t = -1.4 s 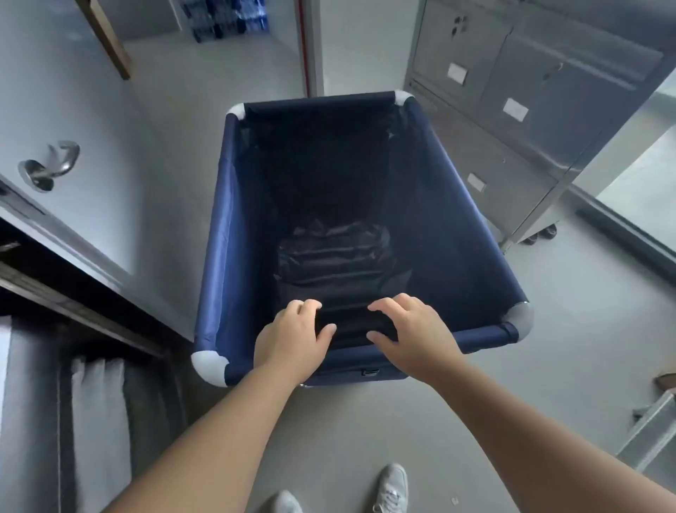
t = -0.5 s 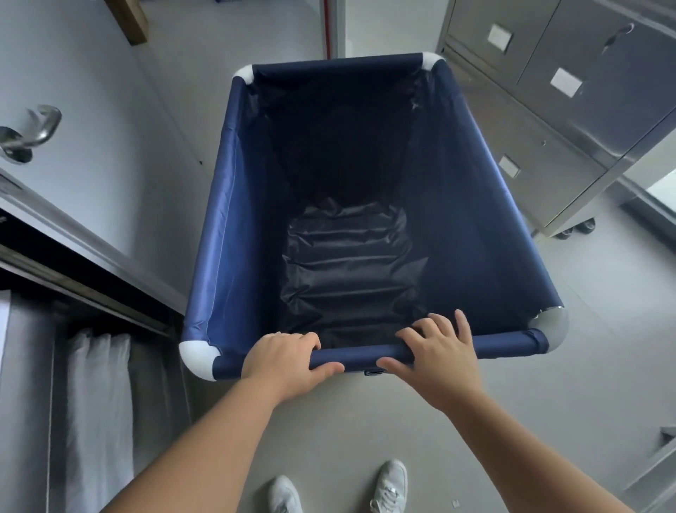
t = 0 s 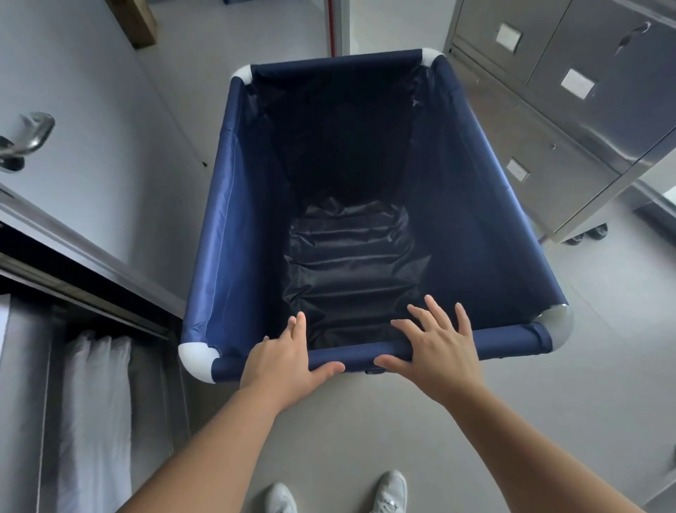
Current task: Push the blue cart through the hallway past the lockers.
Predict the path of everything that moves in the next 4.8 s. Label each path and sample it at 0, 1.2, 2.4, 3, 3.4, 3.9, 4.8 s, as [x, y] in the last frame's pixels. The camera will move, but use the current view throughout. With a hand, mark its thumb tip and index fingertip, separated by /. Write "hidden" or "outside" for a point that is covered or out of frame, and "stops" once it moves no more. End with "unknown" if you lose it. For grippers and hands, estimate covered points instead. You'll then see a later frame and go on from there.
blue fabric laundry cart: [354, 206] [428, 167] [508, 114] [478, 96] [461, 77] [443, 52] [363, 44]
left hand: [339, 364]/[298, 307] [465, 306]/[413, 296] [580, 216]/[543, 246] [557, 181]/[528, 211] [544, 151]/[520, 181] [520, 123]/[496, 153] [428, 120]/[406, 144]
right hand: [378, 354]/[394, 320] [494, 286]/[478, 262] [593, 192]/[549, 186] [565, 160]/[526, 162] [548, 134]/[511, 140] [522, 107]/[502, 118] [438, 98]/[435, 109]

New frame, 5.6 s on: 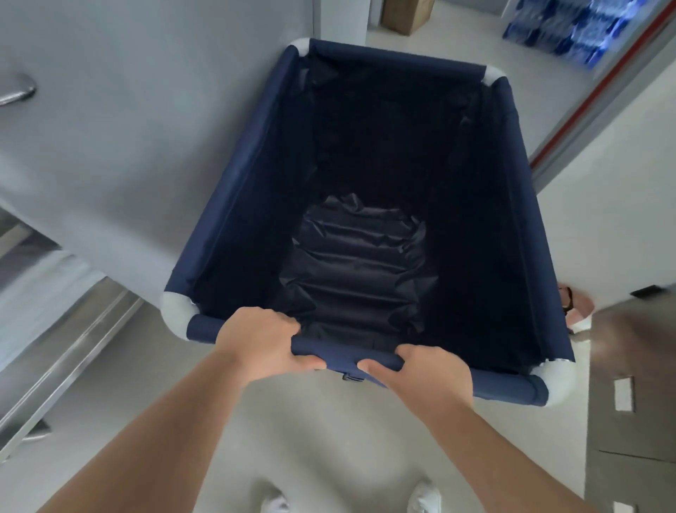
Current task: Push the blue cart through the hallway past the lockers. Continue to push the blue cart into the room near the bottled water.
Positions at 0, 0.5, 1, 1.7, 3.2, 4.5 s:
blue fabric laundry cart: [375, 204] [365, 179] [345, 156] [316, 130] [396, 36] outside
left hand: [322, 359]/[285, 341] [283, 320]/[257, 302] [246, 282]/[227, 266] [243, 228]/[220, 213] [340, 104]/[323, 108] [408, 44]/[391, 49]
right hand: [365, 362]/[405, 377] [322, 330]/[362, 342] [274, 300]/[318, 313] [272, 233]/[301, 252] [360, 106]/[378, 129] [427, 41]/[438, 64]

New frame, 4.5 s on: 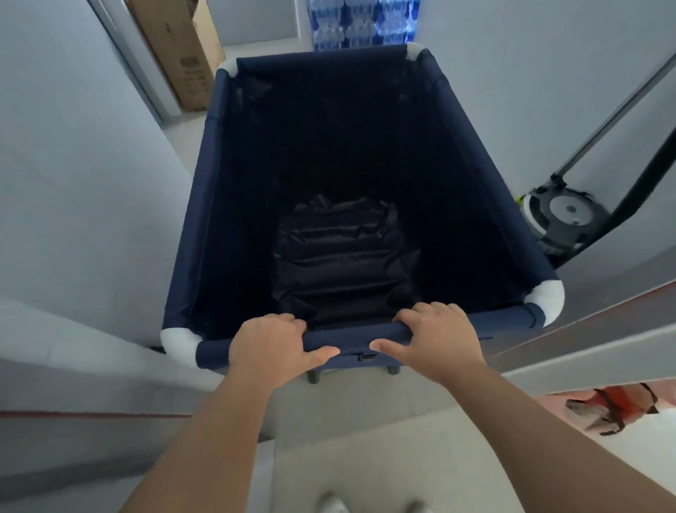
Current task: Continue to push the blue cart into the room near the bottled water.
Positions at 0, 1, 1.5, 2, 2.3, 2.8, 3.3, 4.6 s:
blue fabric laundry cart: [344, 194] [336, 87] [348, 81] [370, 84] [373, 80] [381, 66] [392, 44] [419, 15]
left hand: [334, 346]/[298, 342] [331, 193]/[302, 200] [324, 184]/[297, 190] [322, 176]/[301, 183] [335, 171]/[326, 163] [354, 153]/[334, 164] [363, 124]/[344, 136] [374, 83]/[356, 97]
right hand: [373, 339]/[397, 328] [360, 184]/[386, 190] [349, 180]/[379, 191] [348, 177]/[378, 196] [360, 173]/[383, 187] [379, 152]/[401, 170] [387, 122]/[409, 140] [394, 85]/[415, 98]

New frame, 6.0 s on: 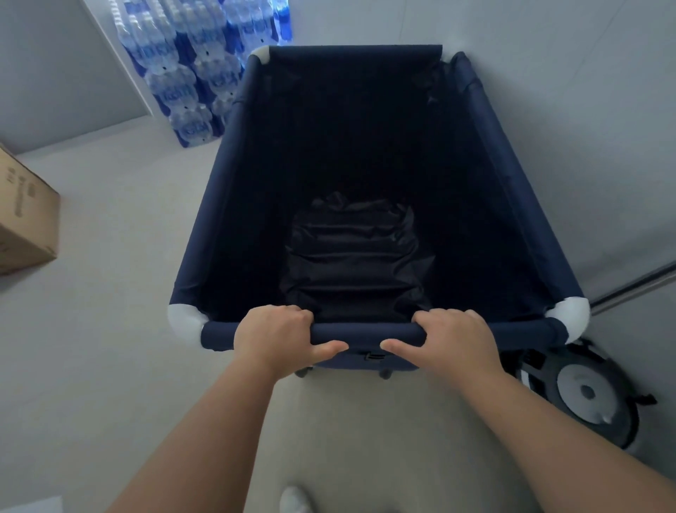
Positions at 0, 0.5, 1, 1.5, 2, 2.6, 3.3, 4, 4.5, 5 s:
blue fabric laundry cart: [365, 194] [363, 155] [354, 121] [361, 96] [377, 76] [364, 58] [371, 46] [365, 47] [358, 47] [356, 51]
left hand: [345, 340]/[299, 339] [366, 296]/[323, 297] [379, 242]/[339, 248] [395, 203]/[357, 217] [426, 163]/[389, 182] [421, 133]/[388, 152] [378, 111]/[378, 136] [367, 124]/[367, 132] [368, 120]/[367, 129] [369, 117]/[367, 128]
right hand: [386, 340]/[422, 340] [404, 286]/[433, 287] [409, 230]/[430, 234] [422, 174]/[437, 196] [438, 142]/[451, 163] [437, 117]/[453, 131] [440, 119]/[441, 120] [407, 113]/[419, 136] [408, 116]/[404, 135] [410, 115]/[405, 138]

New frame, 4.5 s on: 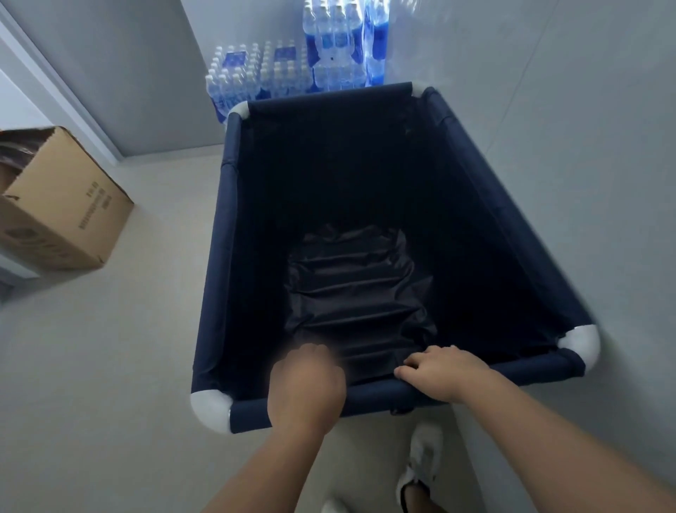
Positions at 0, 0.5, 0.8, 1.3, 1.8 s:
left hand: [327, 361]/[328, 366] [331, 356]/[330, 361] [333, 354]/[333, 360] [331, 353]/[331, 362] [329, 345]/[328, 356]
right hand: [398, 365]/[396, 368] [401, 367]/[397, 372] [402, 368]/[399, 372] [397, 362]/[400, 366] [397, 345]/[407, 350]

